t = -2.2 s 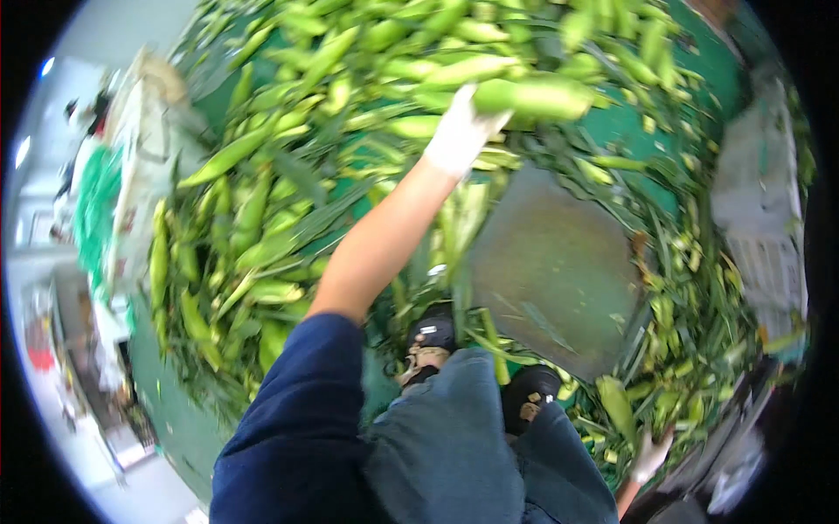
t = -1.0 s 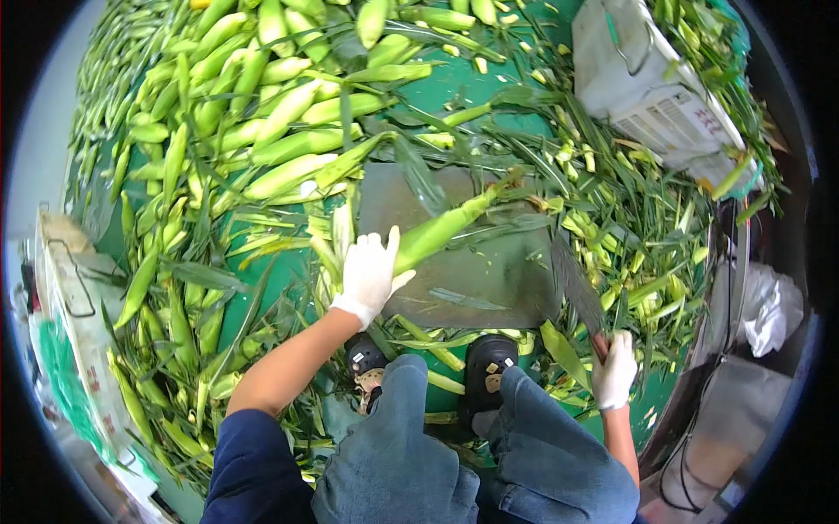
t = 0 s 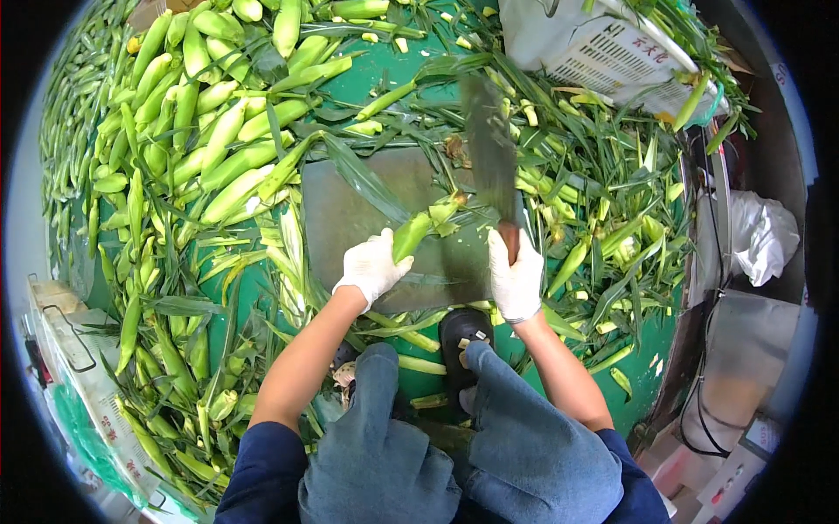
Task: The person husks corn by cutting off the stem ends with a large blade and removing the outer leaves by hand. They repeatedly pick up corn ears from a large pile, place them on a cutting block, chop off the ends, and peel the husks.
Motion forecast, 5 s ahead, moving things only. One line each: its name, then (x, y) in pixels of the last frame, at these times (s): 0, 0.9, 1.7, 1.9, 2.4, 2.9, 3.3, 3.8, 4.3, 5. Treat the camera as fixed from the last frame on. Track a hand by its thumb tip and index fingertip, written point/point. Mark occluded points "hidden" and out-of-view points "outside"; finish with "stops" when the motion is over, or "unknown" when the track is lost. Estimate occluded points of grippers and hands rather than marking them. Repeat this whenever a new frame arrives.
cleaver with wooden handle: (489, 151) (477, 233) (498, 246) (515, 244) (527, 254) (517, 256) (514, 253) (496, 212) (453, 207) (570, 173)
green corn ear: (404, 241) (410, 238) (185, 72) hidden hidden hidden hidden hidden hidden hidden
green corn ear: (211, 408) (211, 408) (211, 408) (211, 408) (211, 408) (242, 336) (352, 203) (369, 219) (390, 211) (413, 208)
green corn ear: hidden hidden hidden hidden hidden (189, 394) (265, 259) (288, 269) stops
left hand: (412, 261)/(387, 240) (378, 227)/(382, 224) (192, 78)/(200, 62) (123, 143)/(140, 125) (219, 412)/(205, 398) (279, 325)/(257, 310) (435, 195)/(417, 170) (334, 249)/(323, 227) (348, 239)/(330, 212) (413, 222)/(406, 185)
right hand: (486, 242)/(496, 247) (492, 280)/(495, 286) (518, 301)/(527, 299) (531, 301)/(538, 296) (539, 305)/(544, 297) (532, 311)/(537, 309) (520, 312)/(523, 313) (513, 275)/(519, 274) (468, 258)/(477, 263) (566, 240)/(570, 245)

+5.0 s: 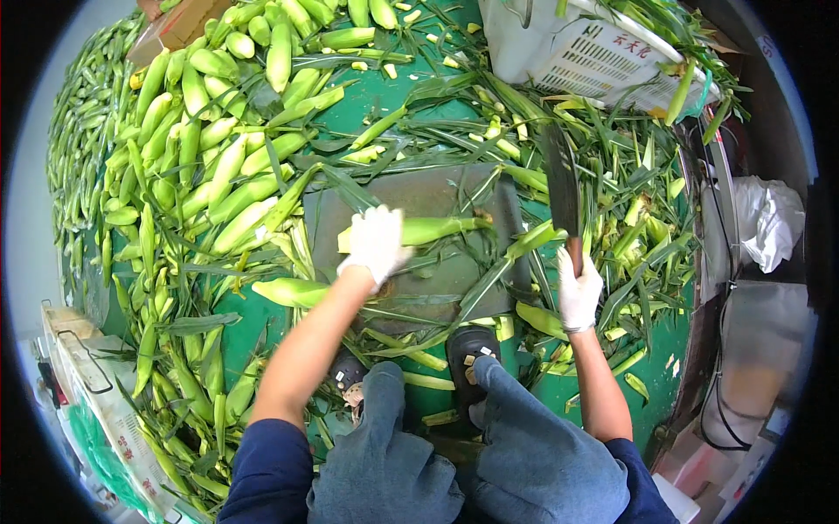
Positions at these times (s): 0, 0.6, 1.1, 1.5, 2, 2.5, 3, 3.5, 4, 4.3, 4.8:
cleaver with wooden handle: (562, 183) (527, 237) (531, 234) (541, 266) (518, 129) (513, 191) (460, 229) (575, 253) (530, 273) (526, 266) (510, 280)
green corn ear: (409, 232) (369, 206) hidden hidden hidden hidden hidden hidden hidden hidden hidden
green corn ear: (295, 293) (295, 293) (295, 293) (376, 230) (368, 256) (368, 255) (386, 238) (252, 142) hidden hidden hidden
green corn ear: hidden hidden hidden hidden hidden hidden hidden hidden (249, 390) (249, 388) (397, 197)
left hand: (412, 245)/(403, 210) (371, 223)/(362, 215) (275, 208)/(277, 187) (409, 238)/(397, 208) (367, 284)/(353, 256) (369, 239)/(364, 222) (361, 241)/(361, 236) (237, 151)/(234, 139) (196, 349)/(198, 355) (258, 397)/(240, 380) (399, 220)/(381, 210)
right hand: (563, 250)/(568, 255) (522, 283)/(526, 295) (536, 292)/(536, 295) (537, 319)/(536, 331) (485, 254)/(492, 250) (516, 258)/(522, 276) (475, 279)/(483, 289) (568, 310)/(580, 298) (541, 322)/(547, 317) (537, 325)/(543, 320) (523, 342)/(532, 331)

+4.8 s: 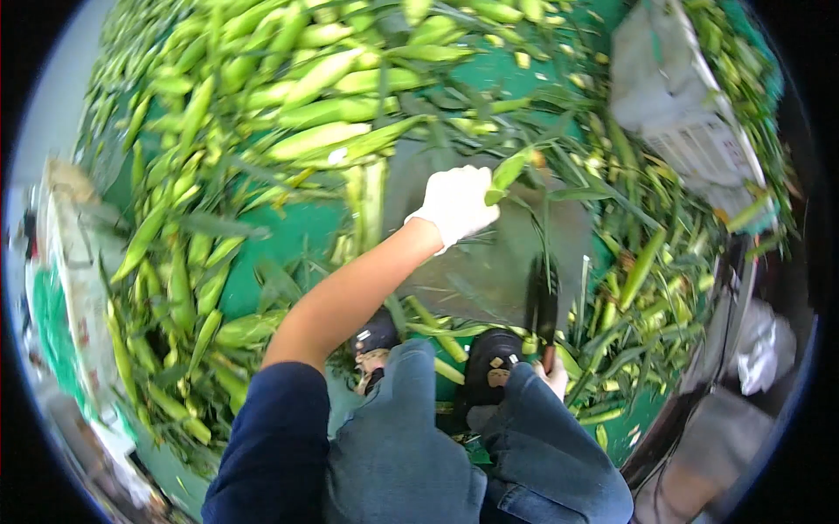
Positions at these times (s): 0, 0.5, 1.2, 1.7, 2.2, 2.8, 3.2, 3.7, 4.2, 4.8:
cleaver with wooden handle: (545, 301) (671, 170) (732, 271) (569, 247) (615, 253) (613, 323) (580, 308) (588, 248) (539, 229) (657, 208)
green corn ear: (498, 183) (470, 212) (462, 217) (503, 245) (503, 262) hidden hidden hidden hidden hidden
green corn ear: hidden hidden hidden hidden hidden hidden (226, 262) (494, 211) (463, 225) (484, 209)
left hand: (491, 206)/(475, 188) (457, 236)/(449, 213) (425, 192)/(433, 186) (424, 235)/(426, 227) (458, 280)/(452, 256) (259, 22)/(272, 18) (229, 287)/(210, 266) (482, 230)/(484, 185) (409, 238)/(399, 218) (484, 229)/(483, 193)
right hand: (535, 362)/(545, 355) (582, 251)/(578, 256) (639, 291)/(629, 290) (553, 298)/(558, 307) (594, 300)/(592, 311) (602, 364)/(613, 360) (580, 357)/(585, 357) (572, 314)/(574, 318) (531, 280)/(536, 289) (619, 279)/(623, 279)

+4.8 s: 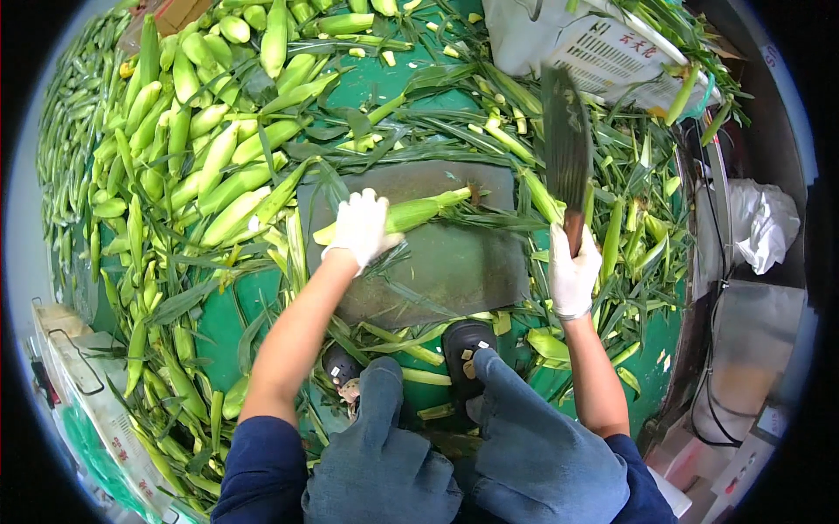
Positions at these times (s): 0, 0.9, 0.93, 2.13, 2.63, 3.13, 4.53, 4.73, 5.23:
cleaver with wooden handle: (566, 141) (449, 231) (451, 231) (519, 231) (446, 264) (434, 233) (427, 228) (410, 238) (607, 237)
green corn ear: (397, 216) (404, 274) (400, 276) hidden hidden hidden hidden hidden hidden
green corn ear: (239, 394) (239, 394) (239, 394) (286, 249) (372, 242) (368, 260) (379, 258) (405, 293) (223, 100)
left hand: (407, 234)/(393, 201) (419, 277)/(396, 273) (419, 274)/(401, 273) (326, 275)/(307, 240) (376, 272)/(347, 248) (367, 301)/(340, 275) (345, 263)/(341, 249) (395, 299)/(384, 277) (193, 126)/(203, 115)
right hand: (554, 229)/(560, 226) (467, 278)/(475, 286) (465, 285)/(473, 295) (521, 286)/(523, 297) (477, 316)/(486, 310) (464, 275)/(478, 269) (446, 281)/(457, 292) (447, 286)/(465, 286) (595, 294)/(597, 300)

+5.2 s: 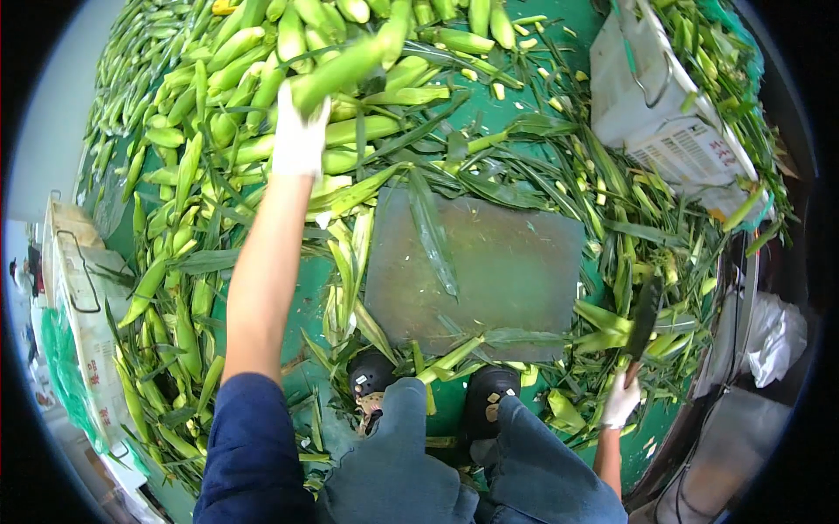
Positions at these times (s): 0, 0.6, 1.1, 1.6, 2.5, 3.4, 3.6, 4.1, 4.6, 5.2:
cleaver with wooden handle: (644, 318) (509, 201) (645, 325) (555, 235) (672, 240) (593, 233) (597, 294) (605, 301) (594, 287) (531, 256)
green corn ear: hidden (202, 294) (216, 276) (414, 269) (450, 253) (417, 227) (325, 65) hidden hidden hidden
green corn ear: hidden hidden hidden (203, 303) (203, 303) (203, 303) (203, 303) (210, 300) (426, 266) (444, 277)
left hand: (293, 87)/(305, 79) (212, 331)/(213, 334) (229, 304)/(213, 291) (445, 268)/(435, 242) (413, 263)/(412, 247) (396, 222)/(395, 202) (299, 95)/(307, 83) (222, 315)/(206, 309) (414, 296)/(401, 263) (429, 306)/(413, 273)
right hand: (618, 368)/(617, 374) (523, 244)/(528, 264) (627, 365)/(636, 360) (552, 319)/(561, 311) (568, 294)/(566, 301) (583, 298)/(594, 288) (595, 333)/(603, 330) (613, 343)/(612, 335) (587, 354)/(598, 342) (536, 302)/(545, 311)

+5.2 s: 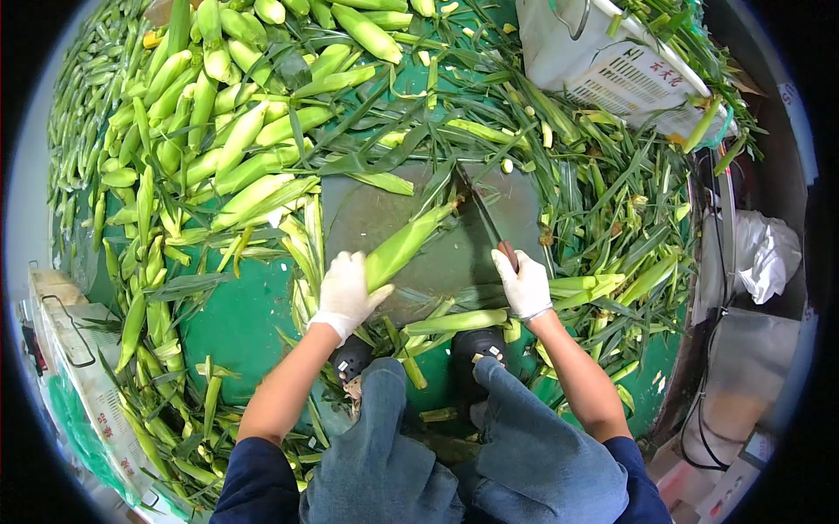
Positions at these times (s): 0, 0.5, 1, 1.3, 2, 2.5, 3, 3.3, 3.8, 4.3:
cleaver with wooden handle: (480, 212) (464, 238) (606, 189) (535, 238) (451, 301) (527, 226) (598, 209) (501, 260) (468, 272) (407, 255)
green corn ear: (397, 252) (400, 249) (412, 229) (382, 249) (288, 141) (182, 87) stops
green corn ear: hidden hidden hidden hidden hidden hidden (147, 310) (308, 263) (376, 271) (376, 259)
left hand: (389, 284)/(366, 254) (413, 259)/(392, 236) (372, 236)/(366, 225) (356, 251)/(348, 239) (244, 165)/(248, 154) (134, 279)/(126, 277) (161, 330)/(147, 328) (299, 300)/(284, 274) (363, 302)/(347, 270) (378, 284)/(358, 264)
right hand: (495, 257)/(508, 264) (487, 284)/(497, 295) (523, 256)/(515, 260) (530, 289)/(533, 301) (496, 350)/(506, 343) (571, 283)/(573, 262) (593, 268)/(609, 253) (524, 324)/(529, 315) (487, 320)/(502, 319) (430, 295)/(443, 293)

